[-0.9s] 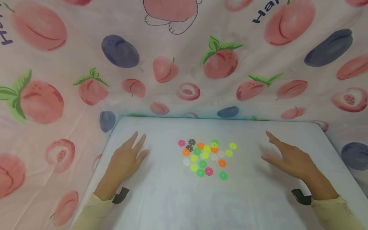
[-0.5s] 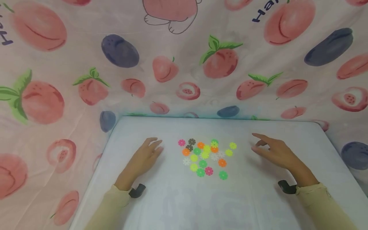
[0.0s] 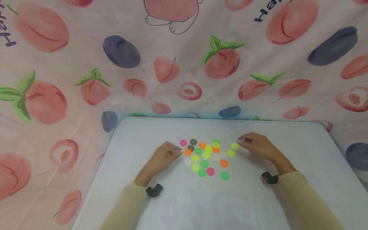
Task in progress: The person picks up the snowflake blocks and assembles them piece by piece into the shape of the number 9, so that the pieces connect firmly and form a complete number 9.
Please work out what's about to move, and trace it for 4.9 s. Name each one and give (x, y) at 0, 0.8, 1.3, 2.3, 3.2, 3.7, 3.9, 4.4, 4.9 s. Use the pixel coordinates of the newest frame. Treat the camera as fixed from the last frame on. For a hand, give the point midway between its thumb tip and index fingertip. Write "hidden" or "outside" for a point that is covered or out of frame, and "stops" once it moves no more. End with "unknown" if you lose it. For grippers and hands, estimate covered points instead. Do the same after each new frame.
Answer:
white snowflake block: (188, 162) (188, 162) (188, 161) (189, 160) (195, 157) (199, 156) (200, 157) stops
yellow snowflake block: (235, 146) (235, 145) (235, 146) (235, 146) (222, 151) (213, 153) (211, 154) (208, 155) (207, 156)
left hand: (182, 152) (188, 160) (188, 161) (188, 160) (194, 155) (198, 156) stops
right hand: (239, 141) (234, 146) (234, 148) (236, 146) (222, 152) (215, 154) (213, 155) (211, 156) (210, 158)

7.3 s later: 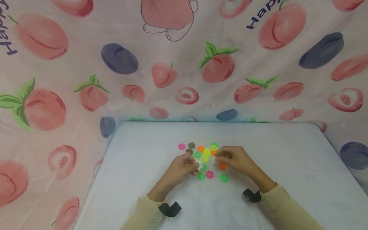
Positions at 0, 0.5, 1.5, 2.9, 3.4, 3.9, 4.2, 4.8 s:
orange snowflake block: (223, 167) (223, 167) (223, 165) (210, 163) stops
right hand: (216, 158) (223, 162) (224, 165) (212, 164) (212, 165) stops

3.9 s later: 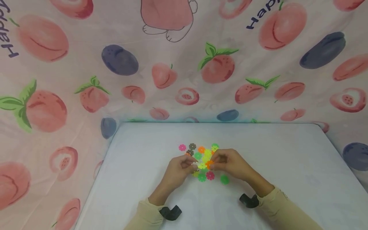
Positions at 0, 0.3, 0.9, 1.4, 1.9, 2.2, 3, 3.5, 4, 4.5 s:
white snowflake block: (195, 165) (196, 166) (196, 167) (199, 172) (200, 172) (198, 173) (197, 173) (197, 174) (197, 175) (197, 179)
yellow snowflake block: (202, 165) (202, 166) (203, 168) (204, 169) (204, 168) (202, 168) (198, 166) (197, 167) (195, 169) (196, 172)
orange snowflake block: (209, 164) (210, 164) (209, 165) (209, 164) (209, 164) (206, 163) (200, 160) (197, 160) (195, 162) (196, 165)
right hand: (211, 166) (210, 167) (210, 167) (209, 162) (210, 162) (212, 159) (229, 150) (230, 155) stops

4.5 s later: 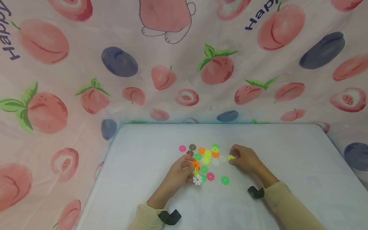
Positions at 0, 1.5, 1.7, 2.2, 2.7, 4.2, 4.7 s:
white snowflake block: (197, 180) (198, 188) (199, 188) (197, 188) (194, 189) stops
yellow snowflake block: (196, 172) (200, 179) (200, 180) (199, 180) (197, 182) (195, 179) (194, 179)
orange snowflake block: (196, 165) (201, 172) (201, 173) (201, 174) (200, 176) (198, 173) (197, 174)
yellow snowflake block: (231, 157) (210, 167) (209, 168) (208, 169) (206, 171) (203, 169) (202, 169)
left hand: (196, 164) (201, 170) (201, 170) (202, 170) (201, 171) (198, 169) (197, 169)
right hand: (231, 158) (212, 169) (211, 169) (209, 170) (209, 173) (216, 168) (221, 168)

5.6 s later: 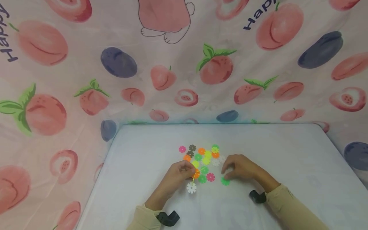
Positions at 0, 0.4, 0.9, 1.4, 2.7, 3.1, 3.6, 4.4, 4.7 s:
white snowflake block: (191, 188) (191, 188) (190, 186) (190, 184) (192, 186) (190, 185) (190, 185) (197, 189) (199, 192)
green snowflake block: (225, 181) (225, 181) (224, 179) (218, 171) (207, 167) stops
right hand: (224, 175) (225, 179) (226, 177) (220, 171) (211, 167) (211, 168) (210, 168) (209, 165) (209, 165)

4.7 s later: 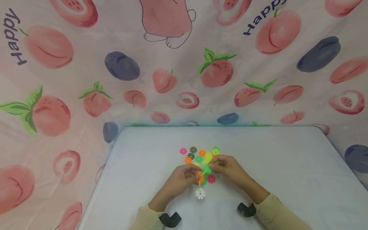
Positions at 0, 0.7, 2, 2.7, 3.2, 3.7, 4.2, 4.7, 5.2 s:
white snowflake block: (200, 194) (208, 190) (208, 189) (206, 194) (200, 194) (198, 195) (194, 195) (191, 194) (189, 194)
yellow snowflake block: (200, 185) (203, 185) (204, 185) (201, 187) (196, 187) (196, 187) (192, 187) (191, 186) (190, 187)
orange snowflake block: (200, 178) (199, 179) (199, 182) (196, 182) (193, 180) (193, 180) stops
yellow snowflake block: (204, 172) (199, 171) (197, 174) (197, 174) (195, 173) stops
green snowflake block: (206, 169) (199, 165) (196, 167) (198, 167) stops
white snowflake block: hidden hidden (220, 163) (213, 166) (208, 164) (206, 165) (205, 166) stops
left hand: (202, 174) (201, 168) (199, 169) stops
right hand: (210, 166) (218, 161) (219, 165) (212, 168) (210, 165) (207, 166) (207, 168) stops

